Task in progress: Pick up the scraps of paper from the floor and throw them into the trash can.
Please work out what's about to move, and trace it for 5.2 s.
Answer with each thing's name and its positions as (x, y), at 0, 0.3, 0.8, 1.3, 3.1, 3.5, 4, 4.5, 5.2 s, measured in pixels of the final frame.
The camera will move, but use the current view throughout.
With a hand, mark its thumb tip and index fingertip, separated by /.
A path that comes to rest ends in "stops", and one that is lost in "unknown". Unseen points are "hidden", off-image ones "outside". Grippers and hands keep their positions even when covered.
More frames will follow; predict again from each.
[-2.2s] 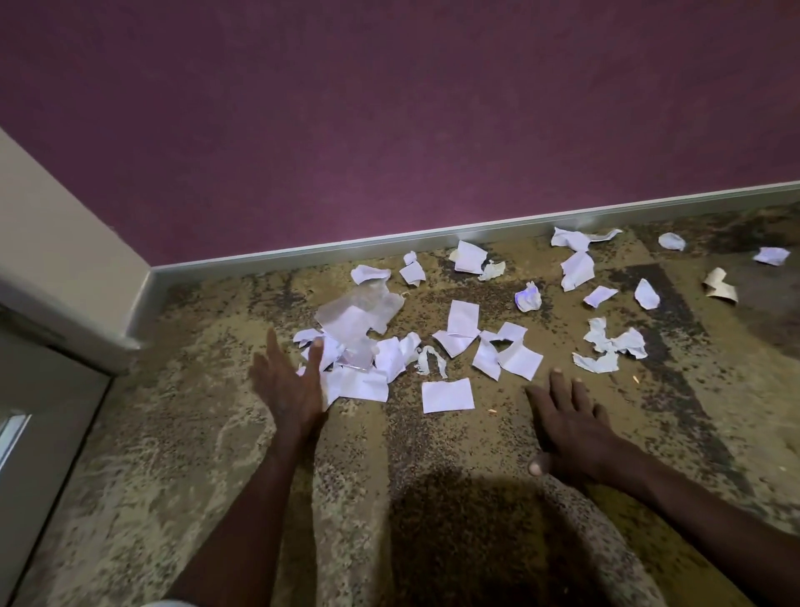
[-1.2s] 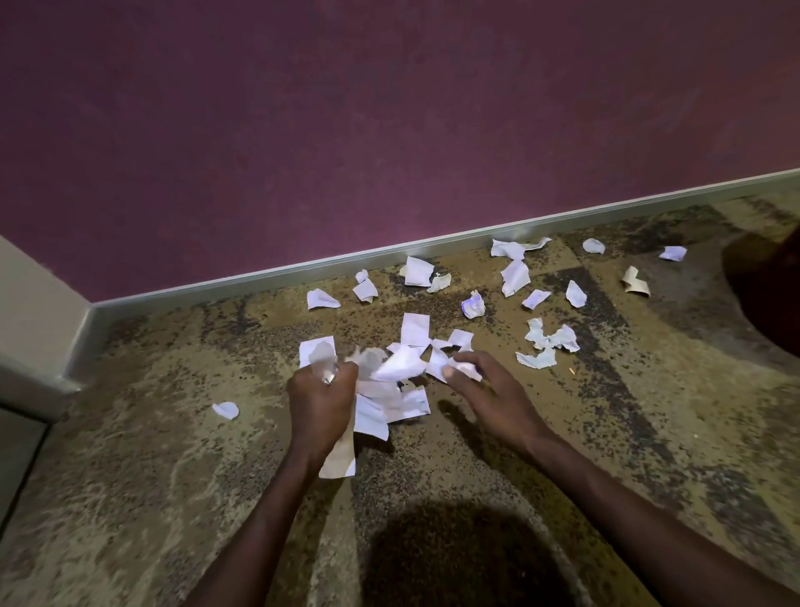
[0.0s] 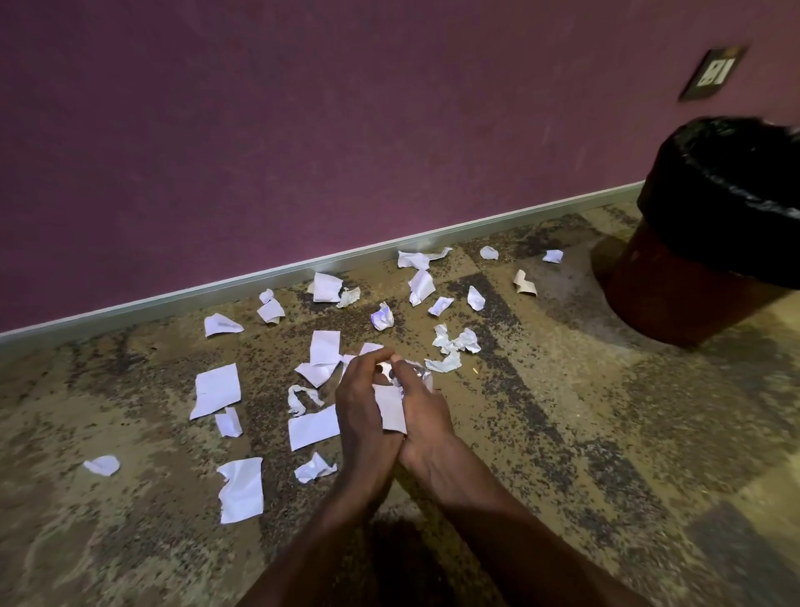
bunch of translucent and white paper scraps: (391, 400) (437, 388) (701, 181) (766, 153) hidden hidden hidden hidden hidden
large square white paper piece: (216, 389) (216, 389) (216, 389) (216, 389) (216, 389) (216, 389) (240, 385) (227, 381) (355, 384)
jagged white paper piece: (241, 489) (241, 489) (241, 489) (241, 489) (241, 489) (219, 462) (213, 433) (207, 406) hidden
left hand: (404, 379)/(396, 350) (375, 379)/(388, 362) (395, 417)/(379, 402) (405, 412)/(381, 402) (249, 479)/(191, 502) (228, 454)/(226, 461) (255, 409)/(221, 394) (222, 399)/(218, 410) (330, 383)/(350, 374)
right hand: (385, 367)/(381, 377) (443, 344)/(432, 360) (723, 137)/(692, 162) outside/(762, 142) (391, 469)/(398, 382) (388, 467)/(397, 384) (387, 465)/(398, 379) (385, 467)/(394, 379) (361, 371)/(363, 368)

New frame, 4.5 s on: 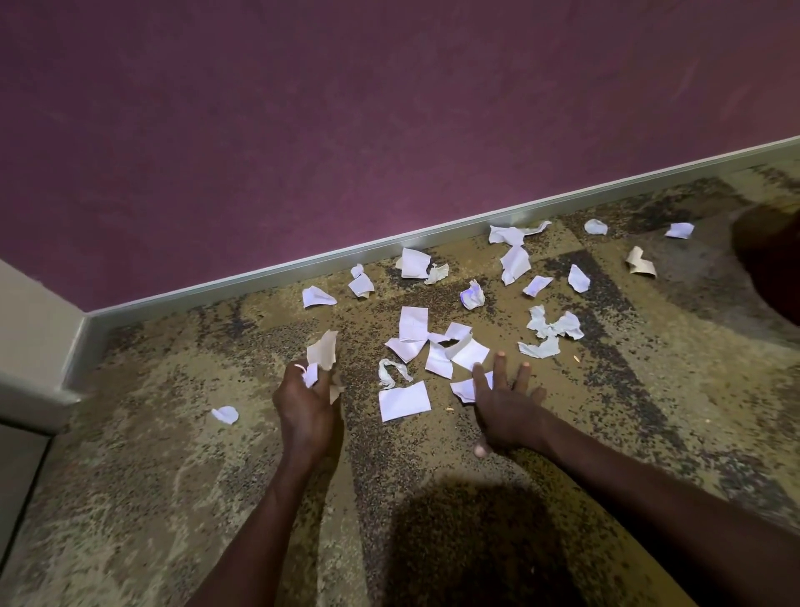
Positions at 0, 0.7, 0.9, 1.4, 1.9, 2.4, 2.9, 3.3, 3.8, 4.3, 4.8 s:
large square white paper piece: (322, 352) (446, 364) (458, 354) (559, 356) outside hidden hidden hidden hidden hidden hidden
small curled white paper piece: (328, 391) (328, 391) (328, 391) (328, 391) (328, 391) (328, 391) (328, 391) (321, 393) (274, 382) (243, 404) (300, 324)
left hand: (319, 368)/(315, 378) (422, 361)/(443, 355) (456, 354)/(474, 347) (534, 346)/(574, 357) (538, 406)/(502, 376) (534, 419)/(502, 367) (411, 412)/(413, 393) (327, 396)/(318, 368) (270, 378)/(275, 386) (245, 408)/(248, 407) (305, 325)/(287, 307)
right hand: (472, 449)/(482, 361) (456, 352)/(457, 349) (455, 353)/(443, 340) (538, 338)/(530, 357) outside outside (488, 402)/(484, 363) (485, 420)/(475, 387) (479, 416)/(471, 385) stops

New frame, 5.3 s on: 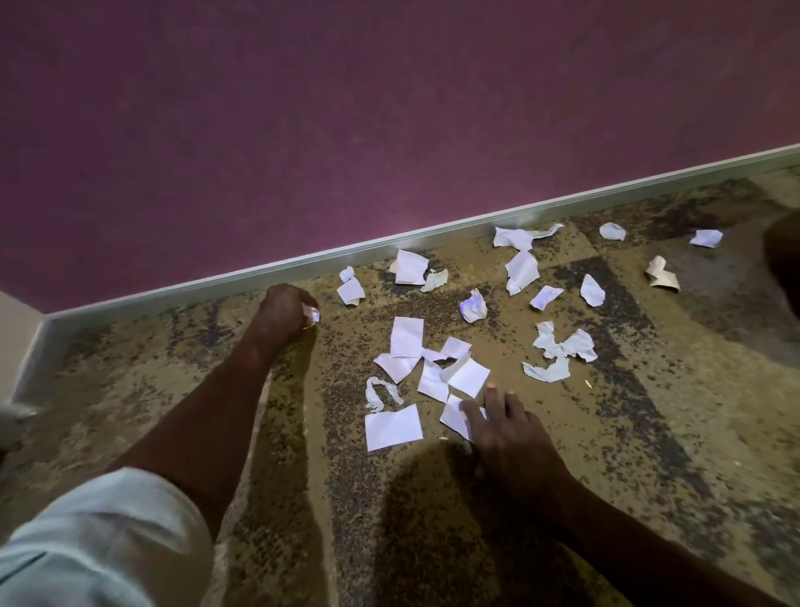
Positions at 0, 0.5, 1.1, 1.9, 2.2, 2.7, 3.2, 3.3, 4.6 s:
triangular white paper scrap: (311, 315) (368, 402) hidden hidden hidden hidden hidden hidden hidden
flat rectangular white paper piece: (392, 428) (392, 428) (406, 439) (402, 433) (401, 437) (405, 439) (413, 354) (413, 318) outside
thin curled paper strip: (381, 392) (381, 392) (409, 417) (404, 430) (402, 436) (401, 434) hidden hidden hidden
small rectangular white paper piece: (458, 415) (468, 405) hidden hidden hidden (473, 422) (473, 390) (472, 362) hidden
left hand: (304, 319)/(312, 307) (375, 411)/(375, 389) (380, 452)/(395, 433) (392, 451)/(379, 425) (390, 448)/(372, 419) (392, 444)/(370, 420) (437, 364)/(425, 353) (430, 328)/(428, 336) outside
right hand: (482, 446)/(489, 436) (481, 438)/(453, 404) (494, 448)/(479, 459) (470, 431)/(456, 420) (446, 438)/(443, 436) (452, 424)/(452, 436) (433, 355)/(428, 357) (425, 326)/(423, 330) outside

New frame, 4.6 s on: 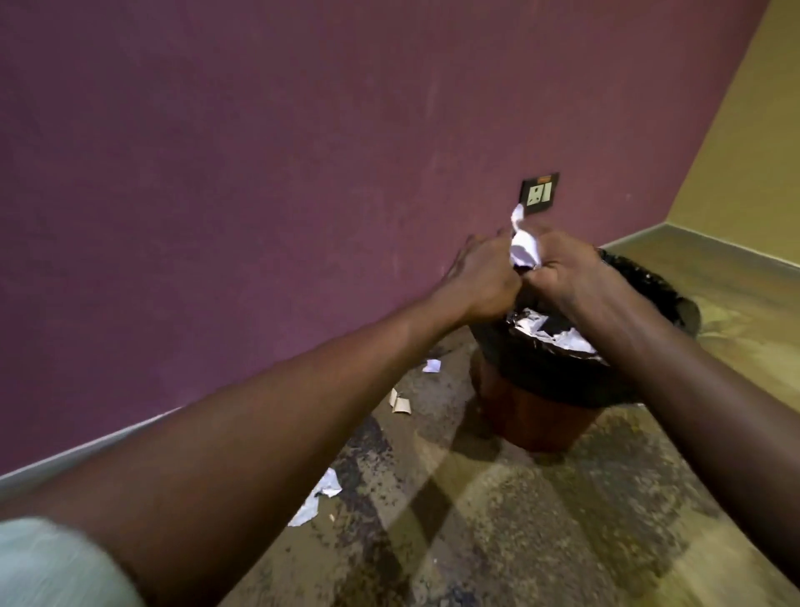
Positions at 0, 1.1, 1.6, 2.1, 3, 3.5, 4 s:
clump of crumpled paper scraps: (318, 494) (337, 485) (339, 487) (339, 487) (339, 486) (339, 487) (309, 476)
small lavender paper scrap: (431, 365) (431, 365) (428, 366) (383, 366) hidden hidden (421, 426)
left hand: (514, 260)/(518, 226) (348, 510)/(345, 471) (345, 502)/(337, 451) (346, 502)/(341, 448) (347, 503)/(340, 452) (346, 508)/(340, 453) (294, 483)/(322, 475)
right hand: (517, 224)/(512, 227) (398, 401)/(400, 382) (434, 355)/(440, 359) (380, 367)/(378, 365) (445, 365)/(446, 368) (439, 363)/(440, 371) (404, 431)/(400, 436)

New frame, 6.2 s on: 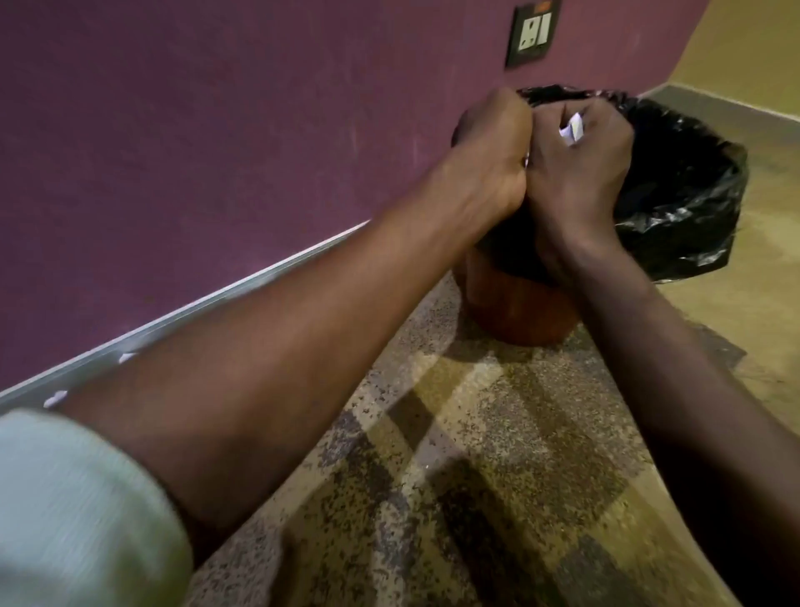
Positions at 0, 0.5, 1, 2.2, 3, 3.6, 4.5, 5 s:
folded white paper scrap: (248, 338) (248, 338) (248, 338) (248, 338) (268, 311) (290, 283) hidden hidden
narrow white paper scrap: (273, 361) (273, 361) (273, 361) (273, 361) (238, 368) (285, 242) hidden hidden
right hand: (545, 113)/(532, 136) (609, 140)/(621, 137) (443, 146)/(430, 151) (253, 304)/(254, 295) (253, 372)/(255, 358) (287, 250)/(304, 266) (446, 92)/(474, 107) (227, 356)/(237, 360)

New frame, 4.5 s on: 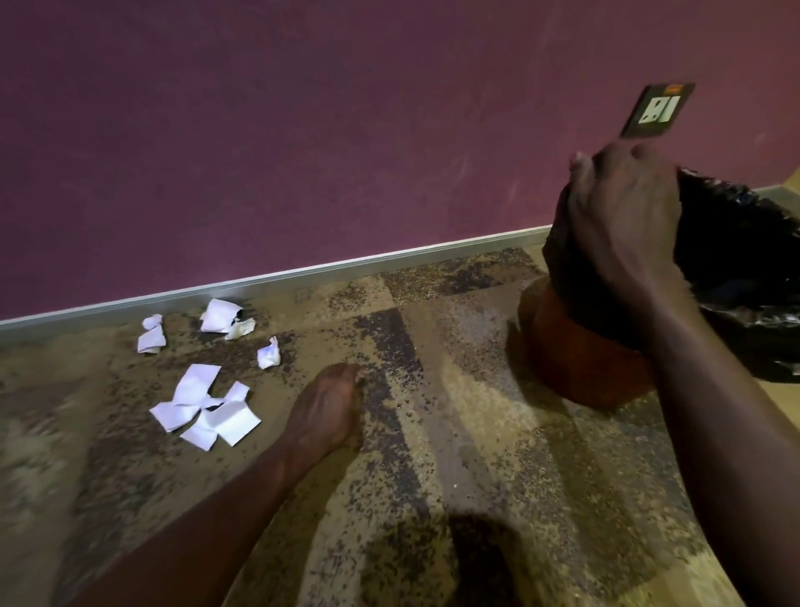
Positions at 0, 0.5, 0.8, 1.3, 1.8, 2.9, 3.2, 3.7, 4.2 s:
bent square white paper scrap: (220, 315) (220, 315) (220, 315) (215, 312) (258, 321) (281, 319) (288, 318) (455, 178) hidden
crumpled yellowish paper scrap: (240, 328) (240, 328) (240, 328) (240, 328) (240, 328) (250, 325) (281, 333) (435, 196) hidden
left hand: (355, 403)/(361, 377) (261, 446)/(156, 383) (246, 447)/(128, 424) (254, 442)/(126, 431) (251, 446)/(133, 429) (252, 446)/(134, 427) (250, 434)/(149, 402) (364, 376)/(333, 309) (391, 375)/(375, 303)
right hand: (586, 153)/(603, 170) (308, 326)/(315, 333) (248, 361)/(243, 337) (206, 330)/(207, 304) (254, 321)/(252, 321) (258, 323)/(249, 313) (287, 326)/(279, 311) (450, 174)/(456, 136) (624, 217)/(657, 187)

